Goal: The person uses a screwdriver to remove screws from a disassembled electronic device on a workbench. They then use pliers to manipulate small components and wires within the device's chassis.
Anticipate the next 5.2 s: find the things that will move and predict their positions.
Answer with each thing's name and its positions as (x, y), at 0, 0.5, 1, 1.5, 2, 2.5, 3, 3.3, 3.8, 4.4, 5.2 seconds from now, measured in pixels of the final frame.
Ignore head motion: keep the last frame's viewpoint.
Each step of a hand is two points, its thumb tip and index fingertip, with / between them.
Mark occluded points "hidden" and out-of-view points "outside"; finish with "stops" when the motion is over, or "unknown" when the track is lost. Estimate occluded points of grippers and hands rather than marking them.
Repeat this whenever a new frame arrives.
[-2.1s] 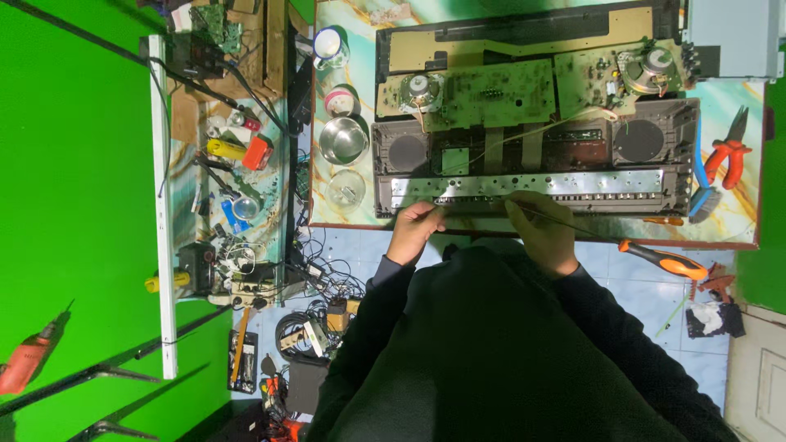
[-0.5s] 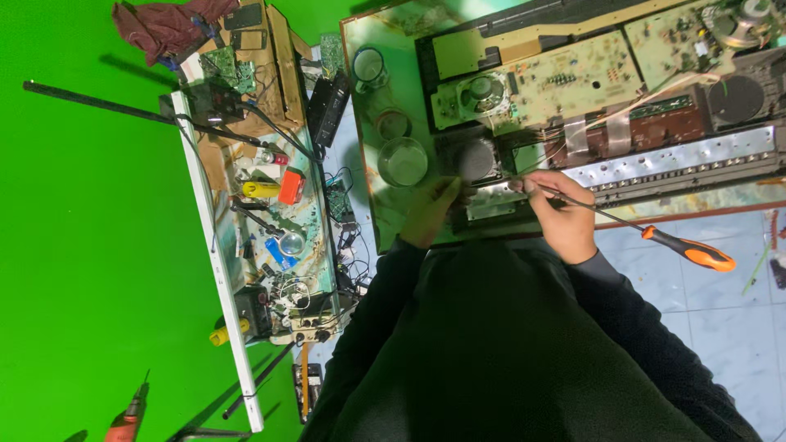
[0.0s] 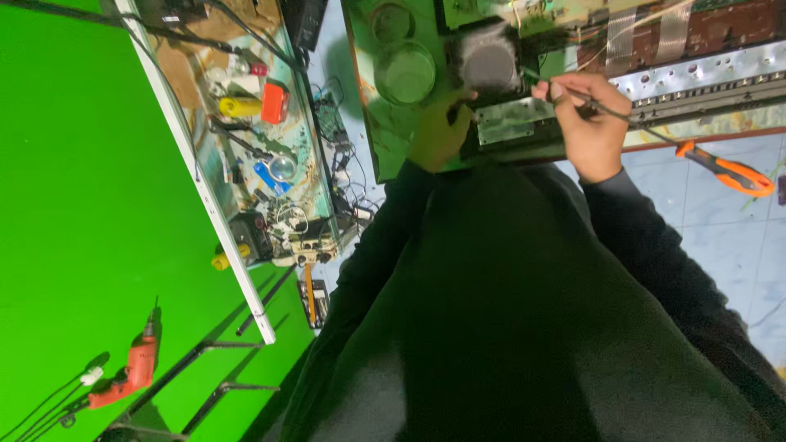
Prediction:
long screwdriver with orange and black handle: (700, 157) (676, 157) (670, 151) (612, 133) (588, 130) (582, 142) (581, 143) (579, 145) (571, 147) (574, 144) (519, 111)
left hand: (464, 109)/(472, 96) (474, 119)/(480, 104) (492, 111)/(503, 82) (492, 117)/(503, 78) (497, 130)/(496, 94) (494, 135)/(491, 99) (496, 128)/(493, 98) (487, 111)/(488, 82) (486, 100)/(484, 79) (485, 103)/(487, 90) (491, 56)/(503, 53)
right hand: (555, 89)/(555, 82) (551, 85)/(553, 81) (560, 79)/(557, 80) (527, 82)/(529, 81) (512, 87)/(516, 82) (508, 99)/(510, 92) (508, 97)/(512, 92) (511, 99)/(514, 91) (510, 99)/(512, 93) (508, 94)/(509, 90) (501, 101)/(497, 83)

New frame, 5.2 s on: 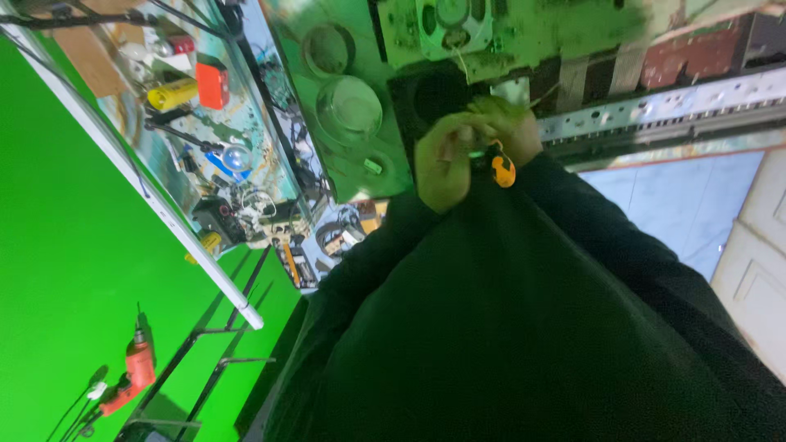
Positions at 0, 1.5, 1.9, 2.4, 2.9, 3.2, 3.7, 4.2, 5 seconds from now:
long screwdriver with orange and black handle: (499, 160) (495, 186) (482, 171) (471, 153) (476, 146) (469, 146) (477, 156) (487, 164) (468, 178)
left hand: (467, 132)/(480, 124) (512, 146)/(527, 139) (485, 124)/(495, 104) (469, 115)/(474, 81) (471, 126)/(478, 98) (472, 108)/(484, 96) (486, 113)/(499, 92) (487, 128)/(501, 106) (478, 113)/(489, 107)
right hand: (479, 122)/(473, 103) (506, 232)/(502, 211) (486, 208)/(479, 189) (476, 188)/(471, 175) (464, 171)/(467, 151) (478, 171)/(471, 151) (476, 172)/(476, 154) (482, 178)/(477, 164) (465, 207)/(463, 187)

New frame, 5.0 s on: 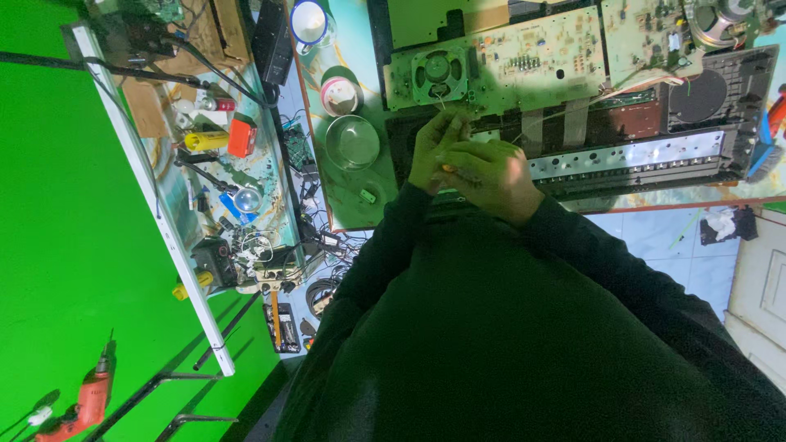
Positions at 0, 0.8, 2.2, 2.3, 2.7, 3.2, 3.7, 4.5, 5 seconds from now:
long screwdriver with orange and black handle: (448, 168) (453, 165) (483, 249) (481, 250) (477, 290) (491, 277) (455, 207) (458, 200) (460, 196)
left hand: (459, 123)/(468, 120) (463, 127)/(472, 122) (484, 214)/(492, 213) (482, 225)/(492, 225) (481, 257)/(488, 268) (481, 248)/(491, 263) (458, 216)/(454, 205) (446, 210)/(448, 186) (453, 206)/(453, 193)
right hand: (443, 180)/(441, 155) (453, 177)/(451, 157) (501, 247)/(506, 237) (499, 259)/(503, 245) (500, 291)/(498, 281) (506, 279)/(502, 270) (477, 199)/(476, 193) (458, 189)/(457, 176) (457, 198)/(459, 177)

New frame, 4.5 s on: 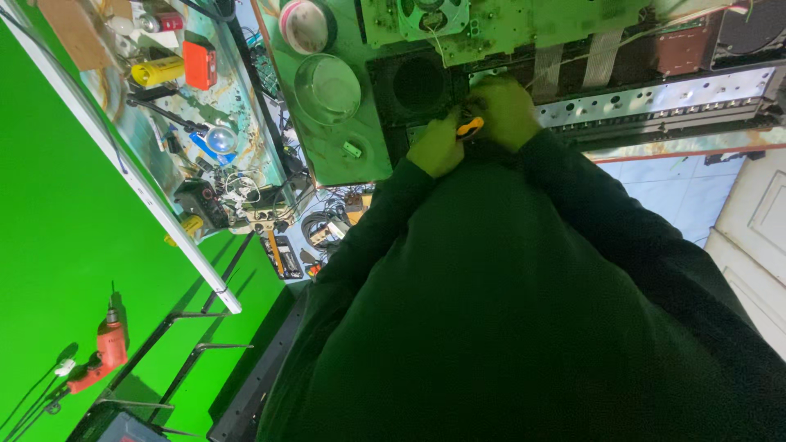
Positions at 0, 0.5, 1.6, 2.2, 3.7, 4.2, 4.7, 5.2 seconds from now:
long screwdriver with orange and black handle: (469, 126) (472, 123) (464, 125) (462, 126) (534, 187) (532, 175) (493, 184) (526, 180)
left hand: (456, 140)/(458, 109) (464, 136)/(464, 118) (457, 135)/(464, 110) (457, 134)/(462, 113) (534, 188)/(547, 167) (470, 143)/(474, 106) (475, 113)/(471, 90) (473, 110)/(469, 96)
right hand: (471, 115)/(470, 97) (469, 126)/(473, 99) (474, 113)/(474, 99) (474, 122)/(471, 106) (491, 159)/(486, 139) (485, 136)/(485, 118) (484, 121)/(484, 102) (482, 121)/(483, 108)

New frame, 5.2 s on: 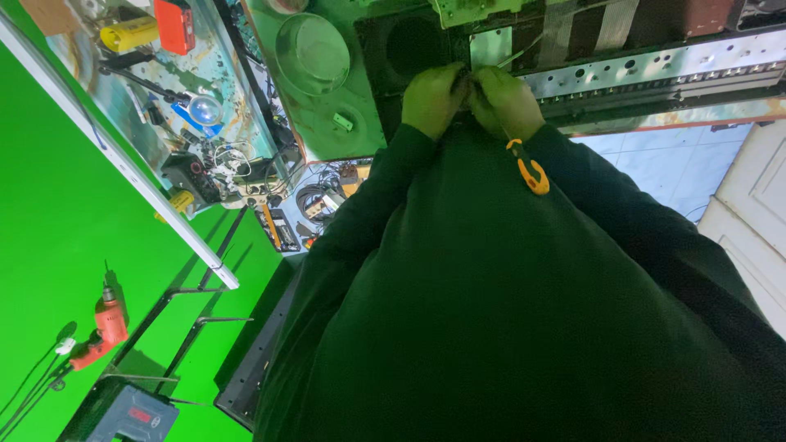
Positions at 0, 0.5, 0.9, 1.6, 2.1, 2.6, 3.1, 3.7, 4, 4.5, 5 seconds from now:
long screwdriver with orange and black handle: (522, 156) (517, 149) (529, 143) (520, 138) (514, 154) (538, 146) (541, 141) (532, 127) (506, 118) (509, 59) (523, 83)
left hand: (464, 81)/(460, 64) (466, 79)/(462, 65) (466, 78)/(461, 65) (465, 79)/(460, 64) (464, 79)/(461, 62) (463, 79)/(457, 63) (462, 77)/(458, 64) (463, 77)/(462, 58) (493, 118)/(498, 86) (496, 81)/(505, 49) (525, 75)/(536, 38)
right hand: (474, 93)/(475, 78) (471, 92)/(473, 77) (473, 87)/(475, 79) (470, 85)/(474, 75) (468, 86)/(473, 74) (471, 87)/(474, 78) (471, 82)/(472, 73) (475, 77)/(477, 65) (471, 76)/(469, 56) (543, 103)/(539, 61) (524, 115)/(527, 89)

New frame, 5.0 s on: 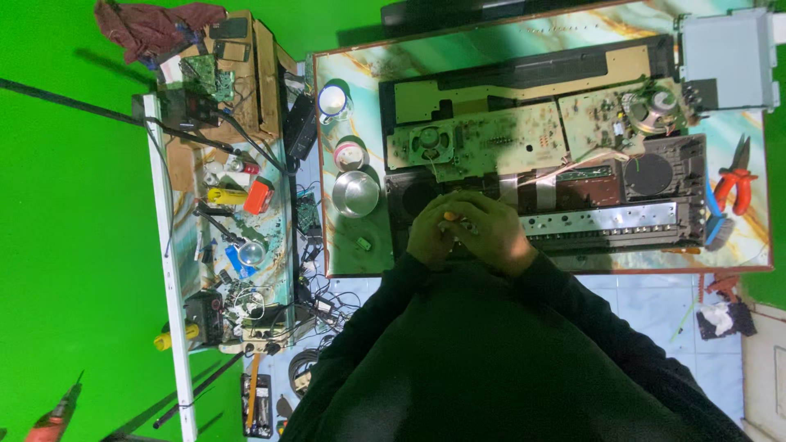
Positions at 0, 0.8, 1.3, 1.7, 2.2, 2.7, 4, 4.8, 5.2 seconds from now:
long screwdriver with orange and black handle: (452, 217) (448, 204) (436, 210) (444, 203) (446, 209) (441, 210) (438, 205) stops
left hand: (458, 224)/(461, 203) (449, 209)/(451, 194) (445, 210)/(443, 189) (444, 208)/(449, 189) (450, 210)/(456, 185) (447, 208)/(447, 188) (443, 209)/(443, 190) stops
right hand: (449, 225)/(446, 206) (446, 217)/(441, 196) (443, 219)/(431, 201) (451, 214)/(442, 197) (447, 216)/(441, 201) (450, 215)/(439, 203) (449, 211)/(437, 198) (440, 211)/(432, 197) (435, 214)/(428, 199)

